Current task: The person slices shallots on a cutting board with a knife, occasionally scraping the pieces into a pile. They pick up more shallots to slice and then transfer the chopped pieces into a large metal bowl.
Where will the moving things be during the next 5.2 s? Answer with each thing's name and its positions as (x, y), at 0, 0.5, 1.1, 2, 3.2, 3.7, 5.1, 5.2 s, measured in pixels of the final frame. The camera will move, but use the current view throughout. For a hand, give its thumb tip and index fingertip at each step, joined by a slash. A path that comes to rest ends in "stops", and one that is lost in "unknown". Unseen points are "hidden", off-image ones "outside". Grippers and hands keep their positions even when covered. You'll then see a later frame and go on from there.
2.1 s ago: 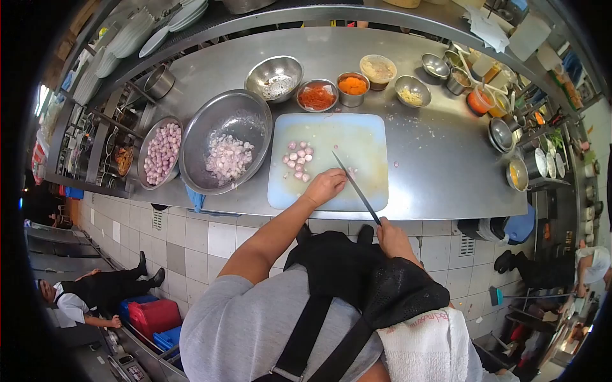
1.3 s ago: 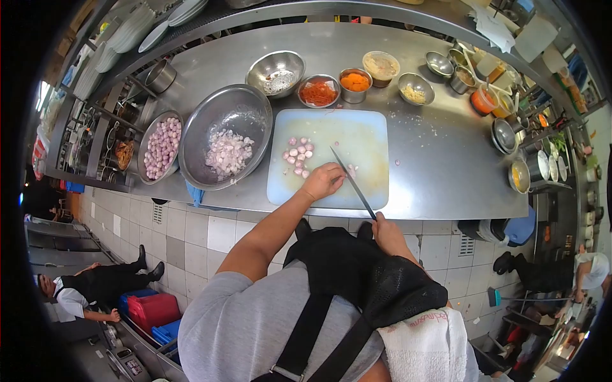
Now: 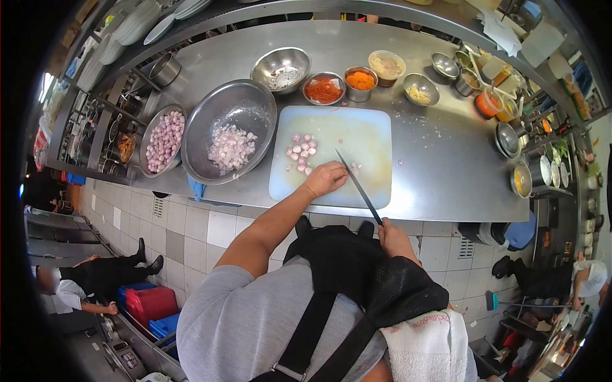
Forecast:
peeled shallot: (308, 171) (308, 171) (341, 174) (342, 171) stops
left hand: (345, 176)/(346, 173) (309, 174)/(310, 163) (340, 177)/(341, 169) (343, 172)/(343, 170) (346, 178)/(353, 172) (345, 178)/(347, 176) stops

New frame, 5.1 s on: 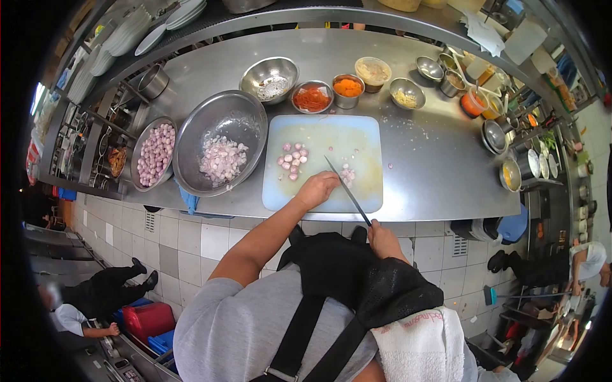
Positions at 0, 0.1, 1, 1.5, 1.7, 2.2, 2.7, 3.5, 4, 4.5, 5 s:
right hand: (370, 227)/(373, 224) (369, 228)/(372, 224) (374, 228)/(377, 226) (371, 231)/(374, 230) (371, 232)/(374, 230) (372, 234)/(377, 232) (371, 230)/(375, 227) (371, 230)/(374, 226) (370, 231)/(374, 228) (379, 240)/(383, 239) (379, 239)/(382, 238)

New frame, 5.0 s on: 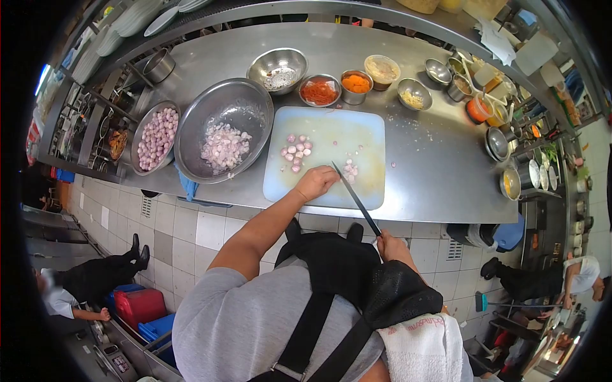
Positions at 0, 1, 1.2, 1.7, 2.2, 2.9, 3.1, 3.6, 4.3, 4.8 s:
long kitchen knife with yellow handle: (359, 202) (344, 204) (361, 196) (356, 199) (352, 197) (357, 192) (356, 194) stops
peeled shallot: (295, 168) (297, 169) (321, 178) (338, 179) stops
left hand: (335, 178)/(337, 176) (303, 171)/(294, 162) (324, 178)/(318, 169) (337, 181)/(339, 178) (336, 182)/(338, 179) (340, 173)/(337, 171) (338, 183)/(339, 180) stops
right hand: (378, 236)/(381, 235) (366, 233)/(369, 232) (377, 228)/(378, 228) (375, 233)/(379, 231) (372, 231)/(375, 230) (372, 226)/(374, 225) stops

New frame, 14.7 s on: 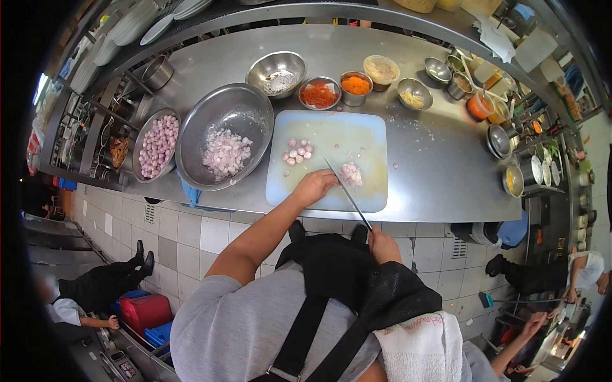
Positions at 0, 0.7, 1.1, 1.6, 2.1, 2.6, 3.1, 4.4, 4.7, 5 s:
long kitchen knife with yellow handle: (351, 199) (352, 199) (350, 197) (356, 204) (369, 178) (356, 200) (374, 195) (363, 194) (351, 216) (359, 204)
peeled shallot: hidden hidden hidden hidden hidden hidden hidden hidden (314, 147) (319, 165)
left hand: (333, 182)/(335, 180) (331, 183)/(335, 181) (332, 181)/(334, 180) (331, 182)/(334, 180) (329, 191)/(334, 186) (313, 183)/(313, 177) (383, 202)/(388, 189) (312, 151)/(311, 146) (310, 150)/(310, 144) (320, 171)/(319, 161)
right hand: (370, 232)/(373, 230) (372, 231)/(375, 230) (371, 230)/(374, 228) (375, 239)/(379, 238) (384, 219)/(387, 216) (381, 222)/(382, 221) (401, 217)/(402, 199) (378, 232)/(385, 224) (366, 249)/(372, 244) (370, 242)/(375, 239)

